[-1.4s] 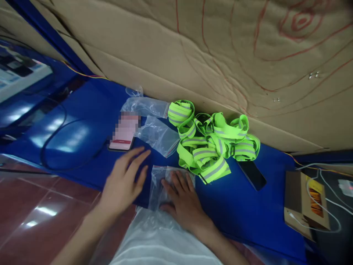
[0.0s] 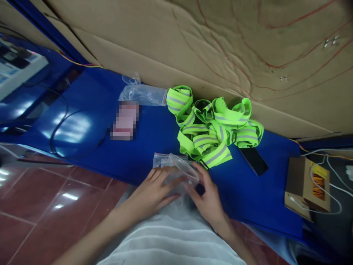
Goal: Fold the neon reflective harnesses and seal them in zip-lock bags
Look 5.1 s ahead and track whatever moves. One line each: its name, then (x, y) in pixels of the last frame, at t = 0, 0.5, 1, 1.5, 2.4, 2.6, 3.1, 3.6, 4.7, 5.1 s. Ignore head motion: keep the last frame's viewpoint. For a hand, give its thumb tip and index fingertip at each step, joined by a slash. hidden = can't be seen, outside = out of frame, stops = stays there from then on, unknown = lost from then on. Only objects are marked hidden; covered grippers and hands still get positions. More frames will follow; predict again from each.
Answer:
clear zip-lock bag: (143, 95) (143, 95) (150, 91) (159, 144) hidden hidden hidden hidden hidden hidden
stack of clear zip-lock bags: (172, 184) (172, 184) (172, 184) (172, 184) (172, 184) (172, 184) (160, 172) (171, 178) (247, 191) (282, 145)
left hand: (178, 193)/(187, 179) (169, 185)/(178, 176) (146, 96)/(145, 91) (150, 168)/(156, 166) (180, 191)/(183, 167) (175, 189)/(179, 165) (141, 168)/(140, 158) (154, 174)/(150, 159) (212, 204)/(208, 159) (203, 164)/(214, 154)
right hand: (190, 186)/(195, 164) (160, 204)/(162, 170) (164, 214)/(164, 185) (167, 212)/(169, 185) (185, 179)/(182, 163) (175, 194)/(178, 172) (178, 190)/(177, 170) (183, 190)/(179, 171) (250, 187)/(253, 173) (294, 146)/(312, 141)

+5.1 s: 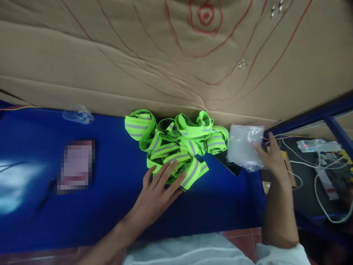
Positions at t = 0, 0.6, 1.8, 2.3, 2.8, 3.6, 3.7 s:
neon reflective harness: (178, 163) (169, 154) (177, 191) (179, 208) (179, 209) (181, 176) (179, 176)
left hand: (179, 189)/(186, 176) (163, 149)/(160, 143) (116, 201)/(133, 144) (163, 212)/(166, 183) (181, 189)/(183, 172) (171, 150)/(175, 146) (169, 148)/(174, 145)
right hand: (254, 143)/(265, 135) (201, 183)/(199, 165) (252, 178)/(244, 174) (221, 207)/(211, 189) (200, 182)/(193, 177) (181, 156)/(178, 137) (181, 154)/(178, 135)

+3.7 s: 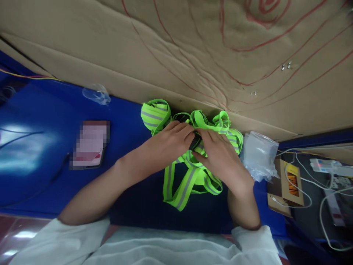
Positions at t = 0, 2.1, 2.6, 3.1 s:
neon reflective harness: (191, 173) (181, 160) (184, 175) (183, 176)
right hand: (195, 151)/(195, 131) (351, 185)/(347, 164) unknown

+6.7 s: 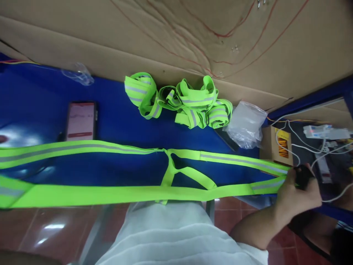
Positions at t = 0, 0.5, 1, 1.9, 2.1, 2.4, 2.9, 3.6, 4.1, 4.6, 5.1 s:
neon reflective harness: (174, 175) (176, 166) (176, 170) (176, 167) (174, 168) (174, 168) (176, 164) (174, 161) (177, 163) (179, 150) (184, 145)
right hand: (292, 173)/(307, 164) (232, 162)/(234, 139) (194, 165)/(181, 141) (197, 166)/(182, 142) (195, 165)/(178, 142) (191, 164)/(174, 142) (193, 154)/(197, 133) (194, 155)/(185, 145) (198, 166)/(187, 148) (190, 133)/(193, 130) (196, 108)/(205, 77)

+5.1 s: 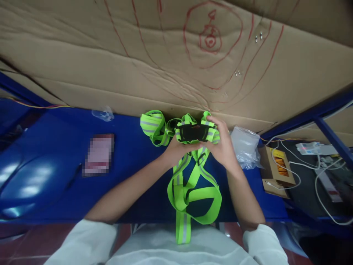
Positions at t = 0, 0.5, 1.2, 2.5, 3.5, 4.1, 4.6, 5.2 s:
neon reflective harness: (193, 169) (190, 168) (188, 165) (185, 166) (195, 162) (193, 169) (191, 162) (194, 166)
left hand: (205, 145)/(202, 130) (197, 143)/(200, 134) (192, 129)/(190, 122) (196, 135)/(194, 123) (206, 152)/(205, 143) (205, 156)/(204, 145) unknown
right hand: (201, 138)/(206, 117) (200, 131)/(200, 116) (192, 132)/(199, 125) (196, 131)/(197, 116) (199, 122)/(196, 115) (202, 137)/(190, 126) (211, 142)/(188, 119) (200, 134)/(187, 124)

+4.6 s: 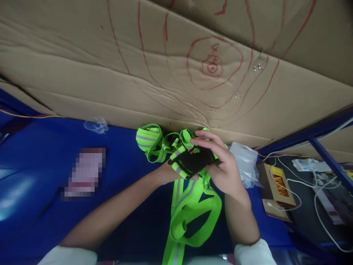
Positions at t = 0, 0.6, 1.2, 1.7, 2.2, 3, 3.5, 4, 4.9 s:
neon reflective harness: (192, 191) (194, 193) (196, 185) (194, 184) (187, 191) (186, 193) (189, 191) (189, 186) (190, 191)
right hand: (213, 165)/(190, 143) (201, 156)/(188, 145) (204, 148)/(202, 147) (219, 156)/(202, 141) (204, 159)/(184, 147) (189, 163)/(188, 128) (190, 169)/(182, 144) (188, 172)/(194, 126) (197, 151)/(195, 149)

